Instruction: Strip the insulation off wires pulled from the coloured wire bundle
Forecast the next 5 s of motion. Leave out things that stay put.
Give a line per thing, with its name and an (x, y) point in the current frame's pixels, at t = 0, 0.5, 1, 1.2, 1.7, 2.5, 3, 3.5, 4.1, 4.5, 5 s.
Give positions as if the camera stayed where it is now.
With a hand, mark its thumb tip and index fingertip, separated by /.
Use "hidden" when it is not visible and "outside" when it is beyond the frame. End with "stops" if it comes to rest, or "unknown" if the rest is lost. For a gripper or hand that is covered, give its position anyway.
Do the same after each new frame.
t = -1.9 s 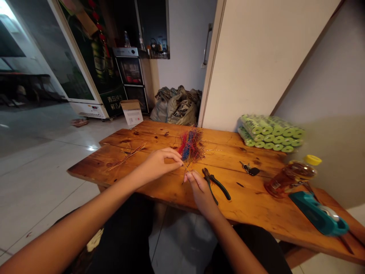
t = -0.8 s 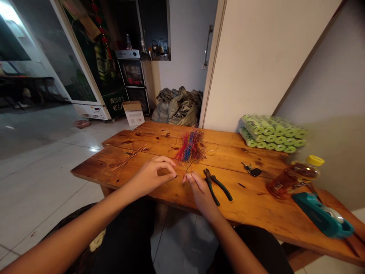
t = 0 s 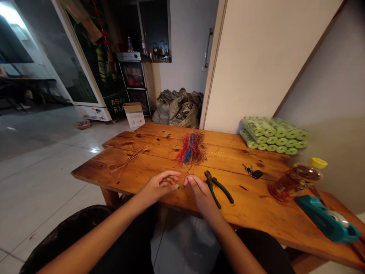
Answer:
thin copper wire: (185, 178) (183, 182) (182, 184) (181, 183) (182, 185) (184, 172) (183, 173) (194, 168) (192, 169) (186, 173) (184, 170)
left hand: (179, 185)/(180, 175) (184, 182)/(183, 184) (181, 176)/(180, 179) (180, 176)/(179, 179) (182, 180)/(179, 183) (175, 174)/(167, 165) (176, 172)/(176, 171) (159, 161)/(160, 160) (176, 171)/(178, 171) (182, 171)/(182, 172) (179, 168)/(178, 170)
right hand: (190, 177)/(186, 187) (185, 183)/(182, 194) (181, 189)/(175, 201) (180, 190)/(175, 206) (179, 193)/(173, 207) (188, 178)/(188, 189) (187, 179)/(187, 190) (197, 174)/(197, 185) (196, 174)/(195, 184) (191, 177)/(190, 188) (189, 178)/(189, 188)

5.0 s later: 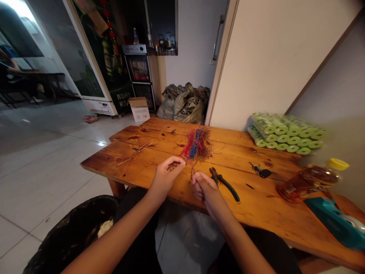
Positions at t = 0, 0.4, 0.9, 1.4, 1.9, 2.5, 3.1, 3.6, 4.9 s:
thin copper wire: (190, 166) (189, 166) (192, 175) (180, 163) (189, 171) (191, 174) (167, 155) (187, 171) (184, 181)
left hand: (185, 163)/(185, 165) (182, 161)/(181, 163) (192, 175)/(192, 176) (173, 152)/(173, 152) (186, 166)/(186, 166) (188, 167)/(188, 169) (153, 145)/(153, 145) (185, 167)/(184, 170) (184, 178)/(183, 181)
right hand: (196, 174)/(195, 184) (196, 174)/(195, 184) (193, 177)/(195, 187) (192, 177)/(194, 187) (193, 177)/(194, 185) (194, 177)/(195, 185) (209, 169)/(212, 177) (195, 173)/(192, 177) (186, 180)/(185, 190)

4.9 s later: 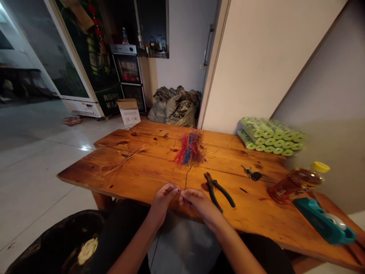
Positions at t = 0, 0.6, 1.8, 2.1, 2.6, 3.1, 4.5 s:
thin copper wire: (180, 191) (174, 185) (176, 184) (176, 185) (175, 185) (169, 182) (180, 195)
left hand: (180, 188)/(179, 191) (172, 184)/(172, 185) (175, 182)/(175, 183) (174, 182)/(175, 183) (175, 183)/(175, 184) (167, 181)/(168, 180) (180, 192)/(180, 194)
right hand: (183, 190)/(181, 201) (200, 183)/(196, 187) (201, 183)/(197, 187) (202, 171)/(203, 172) (203, 166)/(203, 173) (226, 209)/(223, 216) (203, 191)/(204, 191)

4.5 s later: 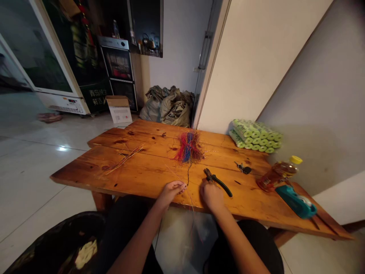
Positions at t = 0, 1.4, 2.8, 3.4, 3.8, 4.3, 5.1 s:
thin copper wire: (187, 188) (190, 197) (192, 197) (191, 197) (188, 194) (188, 195) (188, 204)
left hand: (188, 185)/(186, 187) (190, 191)/(188, 193) (191, 194)/(190, 195) (192, 195)/(191, 196) (190, 192)/(184, 187) (184, 186)/(184, 186) (189, 198)/(189, 196)
right hand: (204, 184)/(205, 184) (203, 208)/(201, 209) (197, 194)/(195, 196) (194, 197)/(194, 200) (192, 194)/(194, 198) (192, 194)/(191, 197) (189, 201)/(193, 204)

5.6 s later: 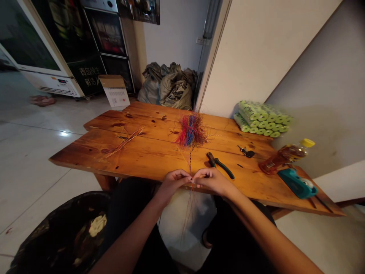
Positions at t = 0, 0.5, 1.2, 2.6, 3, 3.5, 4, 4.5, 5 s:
thin copper wire: (192, 185) (189, 181) (194, 182) (205, 185) (206, 191) (212, 191) (216, 191) (215, 196) (219, 196)
left hand: (191, 178)/(190, 179) (187, 179)/(191, 177) (190, 180)/(195, 178) (201, 183)/(201, 185) (202, 194)/(203, 192) (209, 194)/(209, 190) (214, 189)/(208, 192) (214, 192)/(205, 193) (214, 199)/(213, 194)
right hand: (193, 181)/(194, 184) (191, 179)/(192, 181) (193, 183)/(197, 186) (209, 187)/(210, 190) (212, 194)/(210, 196) (219, 192)/(214, 194) (219, 191)/(218, 196) (226, 200)/(220, 201) (228, 199)/(223, 199)

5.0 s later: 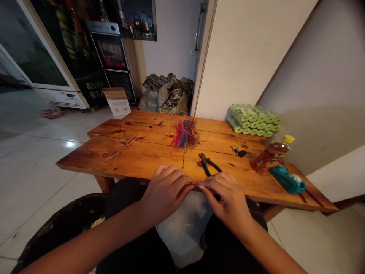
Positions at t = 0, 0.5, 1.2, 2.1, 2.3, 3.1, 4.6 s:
left hand: (192, 187)/(193, 184) (188, 189)/(190, 194) (189, 184)/(191, 196) (182, 182)/(188, 180) (186, 183)/(190, 184) (189, 186)/(191, 185) (186, 185)/(187, 174)

